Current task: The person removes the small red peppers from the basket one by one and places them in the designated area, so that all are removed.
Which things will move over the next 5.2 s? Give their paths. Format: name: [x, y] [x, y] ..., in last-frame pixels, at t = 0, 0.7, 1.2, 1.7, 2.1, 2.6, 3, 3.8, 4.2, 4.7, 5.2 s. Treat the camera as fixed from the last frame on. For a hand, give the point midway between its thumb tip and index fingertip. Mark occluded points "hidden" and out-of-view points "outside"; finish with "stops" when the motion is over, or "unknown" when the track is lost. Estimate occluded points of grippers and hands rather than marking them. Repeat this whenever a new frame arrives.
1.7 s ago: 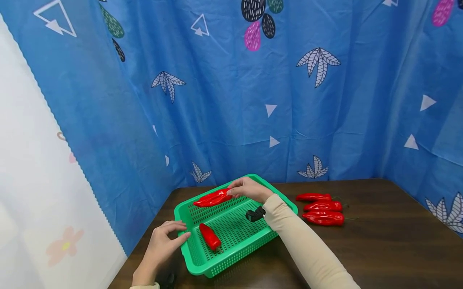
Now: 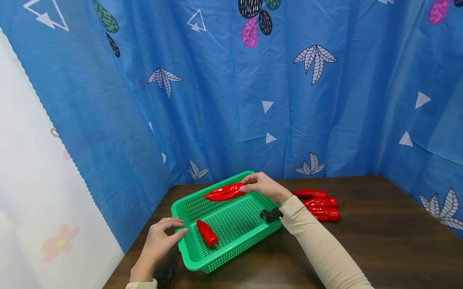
red pepper: [226, 193] [239, 197] [246, 201] [256, 204] [266, 204] [277, 203] [289, 207] [308, 213] [313, 214] [318, 220] [321, 224]
right hand: [240, 189] [254, 193] [262, 199] [273, 200] [283, 201] [294, 201] [306, 205] [324, 212] [331, 213] [335, 220] [340, 224]

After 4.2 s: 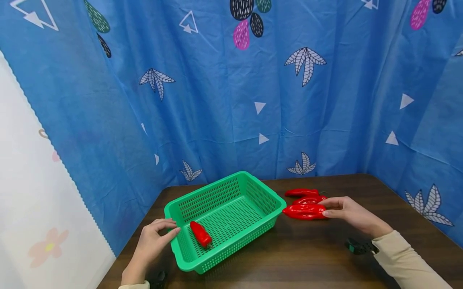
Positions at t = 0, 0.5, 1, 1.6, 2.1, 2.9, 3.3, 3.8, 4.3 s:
red pepper: [305, 212] [309, 217] [312, 221] stops
right hand: [322, 211] [326, 218] [330, 221] [333, 223] [333, 224] [333, 224] stops

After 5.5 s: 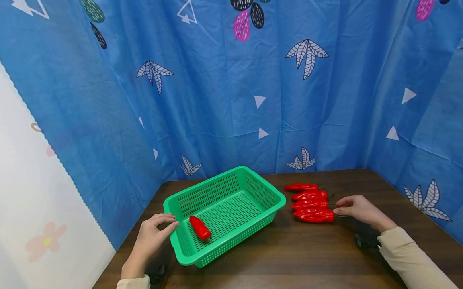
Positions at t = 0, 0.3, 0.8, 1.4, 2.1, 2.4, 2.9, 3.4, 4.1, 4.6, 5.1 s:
right hand: [338, 210] [335, 208] [327, 208] [318, 205] [288, 194] [267, 188] [240, 184] [223, 193] [213, 202] [206, 211] [203, 216]

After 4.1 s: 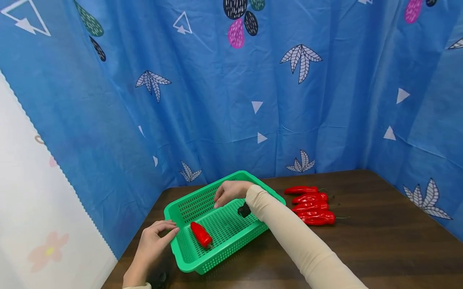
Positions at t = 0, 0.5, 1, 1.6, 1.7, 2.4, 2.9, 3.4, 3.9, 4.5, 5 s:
red pepper: [201, 234] [201, 234] [201, 234] [201, 234] [201, 234] [200, 235] [200, 235] [197, 237] [193, 240] stops
right hand: [213, 206] [206, 215] [203, 221] [203, 230] [203, 231] [206, 241] [205, 242] [202, 243] [199, 247] [194, 247] [189, 246]

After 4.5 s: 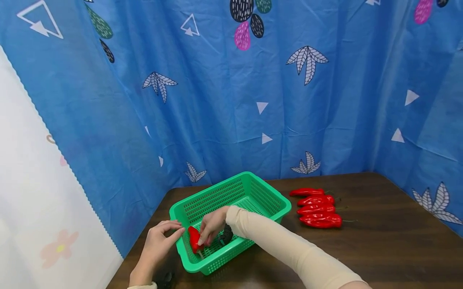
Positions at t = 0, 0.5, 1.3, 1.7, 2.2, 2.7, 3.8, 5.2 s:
red pepper: [195, 239] [195, 238] [194, 238] [192, 235] [191, 232] [191, 229] [187, 217] [199, 203]
right hand: [199, 247] [195, 245] [198, 247] [193, 245] [194, 245] [196, 242] [190, 227] [205, 213]

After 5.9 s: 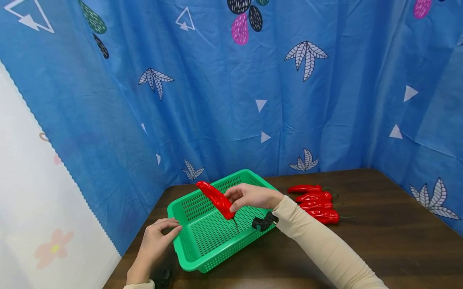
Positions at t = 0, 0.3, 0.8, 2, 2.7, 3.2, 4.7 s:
red pepper: [217, 199] [224, 195] [239, 198] [267, 214] [295, 220] [313, 229] [323, 232]
right hand: [224, 209] [231, 205] [246, 207] [276, 220] [307, 224] [327, 231] [338, 236]

